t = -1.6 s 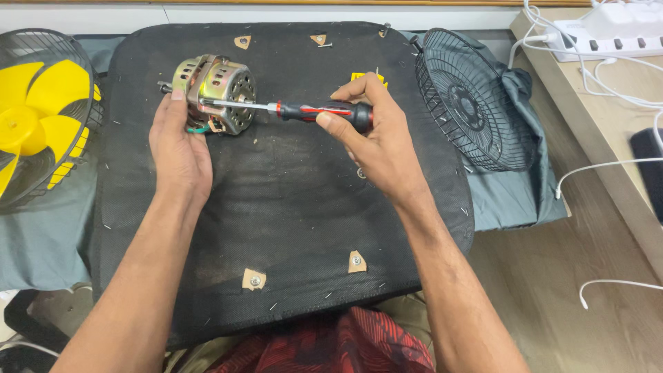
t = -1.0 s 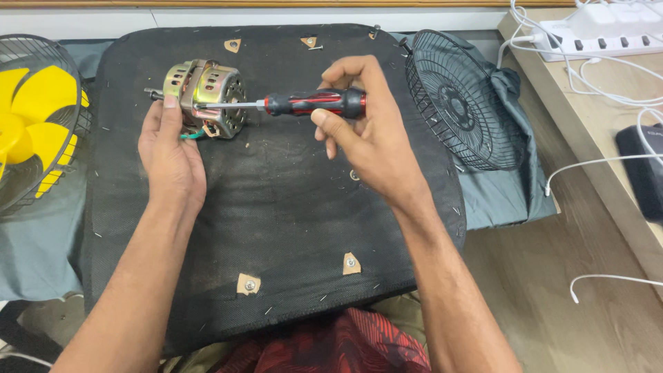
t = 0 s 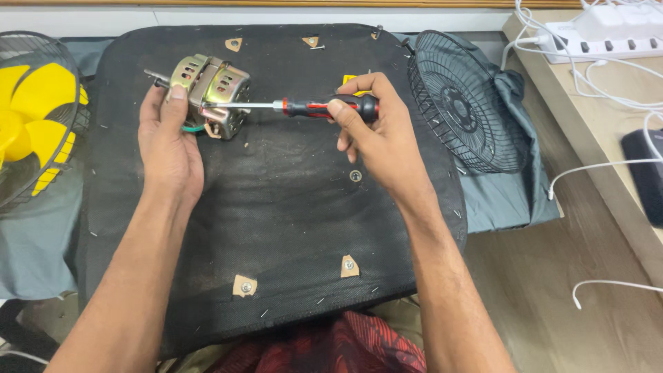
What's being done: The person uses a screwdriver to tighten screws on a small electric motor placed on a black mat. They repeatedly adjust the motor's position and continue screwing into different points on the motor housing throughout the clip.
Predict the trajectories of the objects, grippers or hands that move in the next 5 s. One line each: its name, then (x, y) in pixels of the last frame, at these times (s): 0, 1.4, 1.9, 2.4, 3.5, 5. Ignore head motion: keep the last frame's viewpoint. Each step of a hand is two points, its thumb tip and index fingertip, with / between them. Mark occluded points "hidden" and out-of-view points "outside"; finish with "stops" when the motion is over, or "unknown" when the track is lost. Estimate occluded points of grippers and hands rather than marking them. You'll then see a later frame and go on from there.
red and black screwdriver: (297, 107) (297, 92) (300, 79) (299, 84) (299, 93) (316, 96)
left hand: (173, 91)/(171, 78) (174, 96)/(161, 83) (182, 101)/(165, 87) stops
right hand: (334, 107)/(342, 96) (335, 75)/(343, 83) (340, 52)/(343, 50) (339, 71)/(348, 55) (334, 80)/(340, 87) (357, 80)/(359, 86)

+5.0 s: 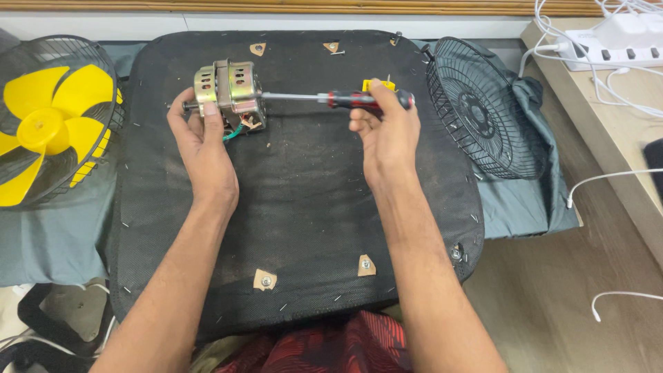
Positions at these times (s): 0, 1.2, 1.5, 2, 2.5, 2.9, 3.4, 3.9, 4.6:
small metal electric motor: (228, 95) (235, 80) (237, 86) (243, 89) (239, 89) (233, 89) stops
red and black screwdriver: (338, 99) (347, 127) (353, 96) (328, 82) (323, 79) (317, 73) (319, 67) (315, 60) (312, 60)
left hand: (208, 108)/(193, 91) (279, 106)/(202, 62) (255, 81)/(177, 52) (265, 102)/(233, 52) (262, 102)/(222, 56) (260, 102)/(212, 57) (260, 102)/(212, 58) (260, 104)/(209, 60) (257, 103)/(205, 59)
right hand: (378, 85)/(380, 90) (400, 108)/(394, 119) (410, 102)/(390, 107) (371, 86)/(369, 85) (363, 83)/(375, 66) (360, 62)/(366, 65) (360, 59)/(372, 44) (353, 43)/(355, 50) (347, 46)/(360, 34)

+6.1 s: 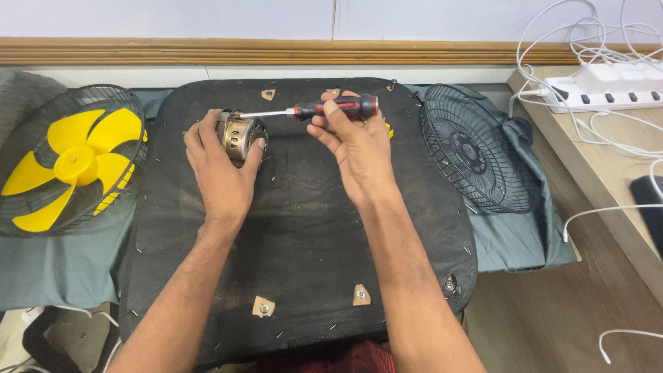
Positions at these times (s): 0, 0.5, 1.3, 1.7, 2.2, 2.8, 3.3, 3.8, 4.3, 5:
small metal electric motor: (235, 137) (231, 141) (239, 142) (246, 134) (249, 134) (247, 137) stops
red and black screwdriver: (307, 111) (302, 114) (339, 174) (354, 163) (366, 139) (323, 132) (323, 141) (321, 140) (320, 140) (319, 126)
left hand: (261, 145)/(216, 111) (252, 140)/(210, 115) (258, 163)/(235, 120) (269, 161)/(241, 106) (274, 154)/(232, 107) (270, 149)/(233, 113) (267, 148)/(238, 109) (271, 145)/(237, 112) (269, 144)/(233, 110) (267, 142)/(233, 111)
right hand: (334, 105)/(342, 97) (328, 106)/(335, 105) (365, 141)/(364, 153) (408, 139)/(385, 153) (429, 142)/(394, 140) (375, 134)/(357, 140) (374, 150)/(354, 151) (371, 149)/(353, 149) (372, 149)/(354, 150) (358, 119)/(358, 125)

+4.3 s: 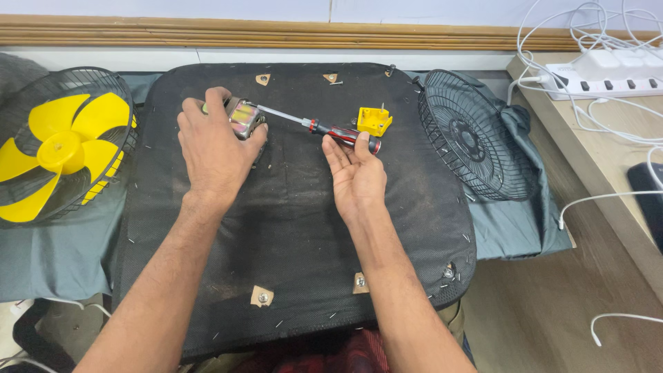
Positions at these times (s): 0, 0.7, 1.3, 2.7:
red and black screwdriver: (315, 126) (313, 112) stops
right hand: (368, 136)/(349, 137) (353, 105)/(353, 111) (369, 93)/(350, 109) (356, 102)/(364, 108)

